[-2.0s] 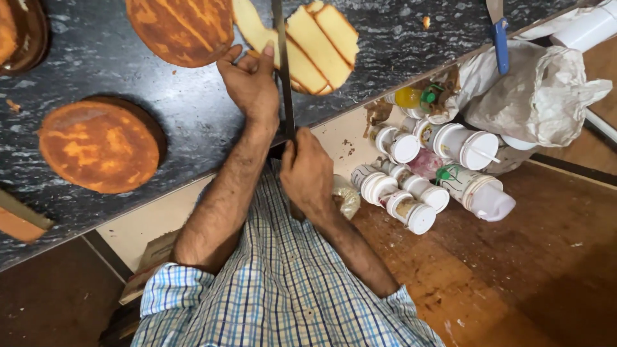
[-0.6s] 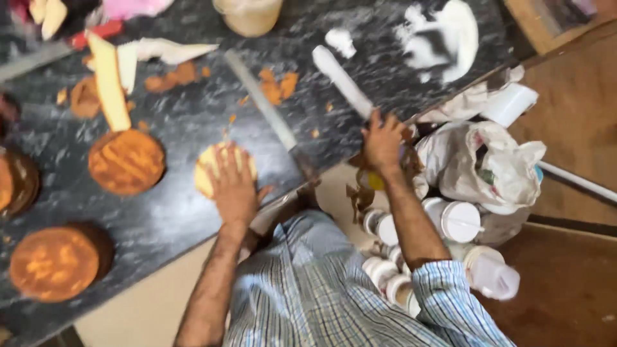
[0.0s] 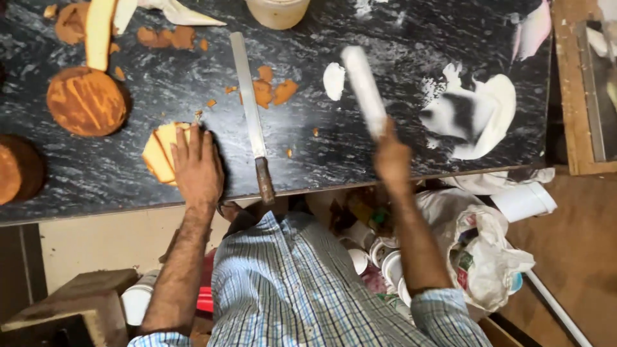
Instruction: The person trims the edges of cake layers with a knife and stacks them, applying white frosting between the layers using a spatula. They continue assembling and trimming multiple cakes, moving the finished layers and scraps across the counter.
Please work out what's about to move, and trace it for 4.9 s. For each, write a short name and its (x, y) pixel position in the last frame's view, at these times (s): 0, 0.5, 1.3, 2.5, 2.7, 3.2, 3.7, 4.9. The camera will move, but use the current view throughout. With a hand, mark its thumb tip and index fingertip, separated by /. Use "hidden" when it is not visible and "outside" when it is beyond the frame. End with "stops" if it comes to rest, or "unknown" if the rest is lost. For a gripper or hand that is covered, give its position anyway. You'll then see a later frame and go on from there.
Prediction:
blue-handled frosting spatula: (371, 106) (475, 131) (421, 144) (220, 200) (218, 170) (212, 189) (231, 194) (245, 159)
round cake base topped with sponge strips: (174, 154) (174, 154) (185, 150) (187, 151) (185, 152) (190, 149) stops
left hand: (213, 149)/(206, 134) (235, 158)/(213, 129) (227, 170)/(194, 140) (193, 185)/(138, 163) (194, 185)/(134, 164) (191, 181)/(129, 161) stops
right hand: (383, 135)/(392, 117) (464, 157)/(481, 145) (416, 184)/(424, 163) (255, 228)/(240, 210) (251, 206)/(236, 189) (246, 219)/(231, 200) (260, 221)/(243, 204) (266, 200)/(249, 180)

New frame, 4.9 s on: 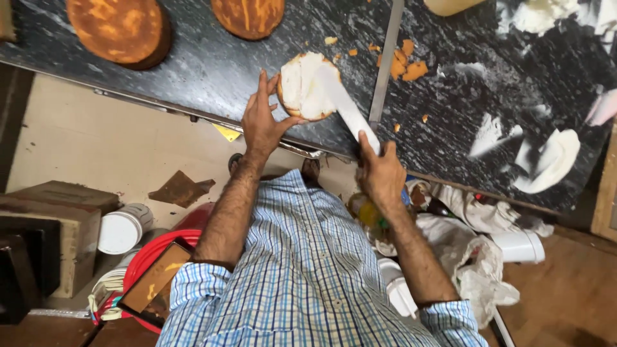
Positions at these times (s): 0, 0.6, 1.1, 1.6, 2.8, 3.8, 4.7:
blue-handled frosting spatula: (353, 118) (458, 113) (457, 134) stops
streaked brown round cake layer: (248, 12) (248, 12) (275, 9) (319, 87) (316, 73) (323, 84) (295, 69)
left hand: (303, 122)/(262, 71) (241, 79)/(222, 64) (243, 10)/(234, 2) (291, 87)/(281, 77) (314, 119)/(297, 55) (336, 137)/(339, 74) (285, 82)/(252, 61)
right hand: (365, 162)/(360, 138) (439, 135)/(448, 120) (300, 4)/outside (348, 89)/(353, 84) (417, 89)/(433, 37) (373, 138)/(395, 110) (329, 96)/(329, 91)

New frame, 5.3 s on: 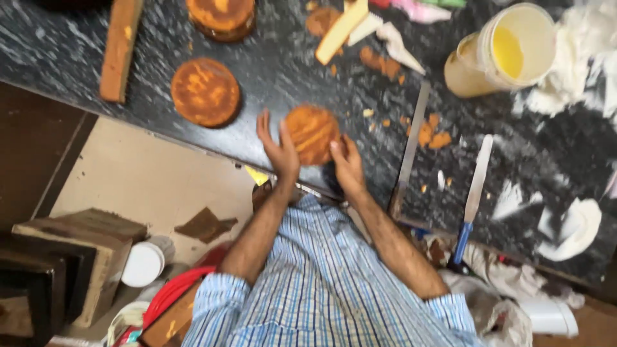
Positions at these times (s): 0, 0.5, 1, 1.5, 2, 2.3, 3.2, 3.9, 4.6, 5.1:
blue-handled frosting spatula: (473, 198) (473, 198) (473, 198) (473, 198) (473, 198) (473, 198) (473, 198) (473, 198) (474, 194) (539, 223)
streaked brown round cake layer: (310, 134) (316, 131) (311, 134) (313, 133) (314, 133) (303, 125) (252, 31) stops
mottled brown round cake layer: (204, 92) (204, 92) (204, 92) (204, 92) (204, 92) (204, 92) (266, 126) (326, 141) (251, 113) (253, 116)
left hand: (291, 128)/(271, 117) (306, 132)/(280, 114) (304, 131)/(279, 110) (333, 168)/(327, 122) (333, 157)/(324, 115) (174, 23)/(146, 13) (263, 120)/(254, 94) (324, 132)/(307, 118) (247, 113)/(235, 103) (366, 174)/(349, 125)
right hand: (333, 143)/(343, 133) (328, 134)/(343, 119) (331, 132)/(337, 111) (359, 175)/(366, 157) (332, 175)/(340, 152) (300, 145)/(317, 136) (361, 156)/(377, 144) (389, 199)/(412, 186) (451, 217)/(483, 217) (525, 256)/(536, 248)

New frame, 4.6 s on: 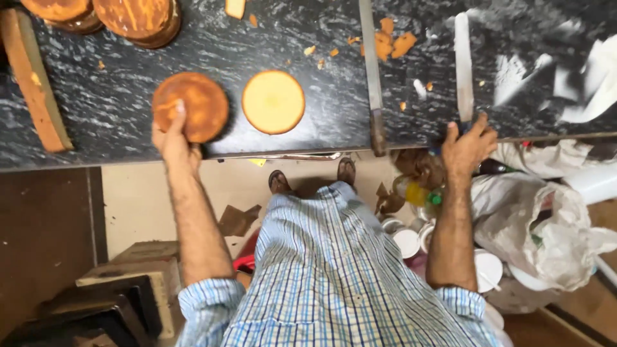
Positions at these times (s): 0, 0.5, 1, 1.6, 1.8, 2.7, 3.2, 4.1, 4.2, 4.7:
blue-handled frosting spatula: (465, 92) (555, 92) (530, 133) (306, 137) (318, 133) (324, 116) (502, 96) (318, 117) (324, 106) (307, 134)
left hand: (181, 108)/(170, 103) (330, 119)/(291, 75) (301, 112)/(262, 85) (199, 179)/(189, 173) (193, 189)/(185, 184) (192, 192)/(184, 186) (196, 189)/(188, 182) (211, 195)/(202, 187) (202, 209)/(193, 201) (202, 223)/(197, 217)
right hand: (445, 126)/(480, 112) (543, 136)/(555, 122) (526, 167)/(532, 152) (330, 169)/(320, 148) (344, 167)/(332, 149) (351, 157)/(342, 136) (496, 137)/(506, 116) (347, 147)/(337, 128) (345, 137)/(331, 120) (336, 163)/(323, 146)

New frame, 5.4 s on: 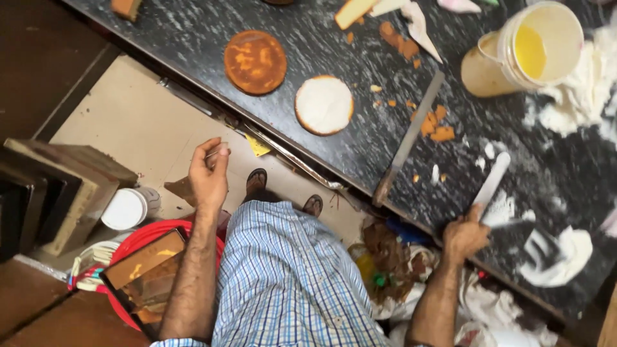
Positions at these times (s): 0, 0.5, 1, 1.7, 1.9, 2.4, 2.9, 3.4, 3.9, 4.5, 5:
blue-handled frosting spatula: (485, 195) (475, 202) stops
long yellow sponge strip: (355, 12) (355, 12) outside outside (338, 31) (309, 75) (315, 72) (307, 63) (278, 29) (342, 115) (400, 145)
short yellow sponge piece: hidden hidden hidden hidden hidden hidden hidden (307, 89) (307, 88) (312, 81) (311, 103)
left hand: (224, 151)/(219, 141) (232, 69)/(216, 60) (221, 49)/(215, 45) (298, 71)/(299, 67) (305, 61)/(317, 64) (321, 69)/(321, 64) (327, 72)/(323, 68) (316, 77)/(314, 59) (286, 39)/(286, 21) (326, 114)/(333, 94) (326, 145)/(319, 101)
right hand: (462, 218)/(474, 206) (281, 64)/(291, 44) (344, 10)/(367, 15) (356, 20)/(363, 27) (344, 52)/(355, 47) (317, 112)/(322, 110) (291, 141)/(311, 110) (276, 134)/(308, 94) (294, 110)/(318, 87) (353, 115)/(354, 107) (400, 137)/(408, 131)

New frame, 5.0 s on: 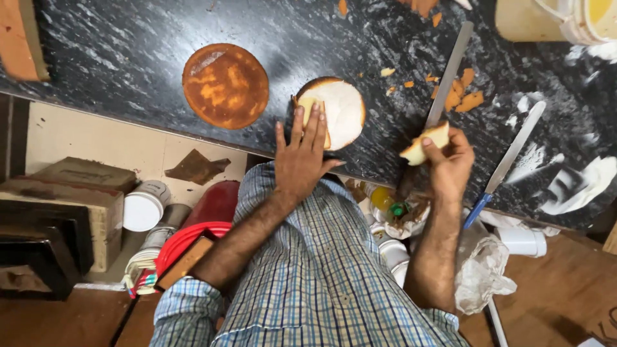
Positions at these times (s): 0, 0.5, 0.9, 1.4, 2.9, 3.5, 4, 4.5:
blue-handled frosting spatula: (505, 164) (505, 164) (506, 166) (505, 172) (480, 145) (500, 141) stops
mottled brown round cake layer: (226, 86) (226, 86) (226, 86) (226, 86) (226, 86) (355, 134) (341, 116) (340, 110)
long yellow sponge strip: (425, 144) (390, 172) (394, 181) (434, 157) stops
left hand: (341, 164)/(322, 114) (394, 187)/(388, 150) (403, 187)/(398, 169) (424, 180)/(413, 142) (216, 113)/(163, 114) (330, 149)/(319, 111) (309, 133)/(277, 111) (305, 130)/(291, 107)
right hand: (425, 138)/(434, 127) (408, 173)/(412, 162) (486, 196)/(508, 193) (483, 211)/(511, 192) (461, 189)/(477, 171) (373, 144)/(386, 110) (353, 116)/(369, 95) (315, 168)/(327, 112)

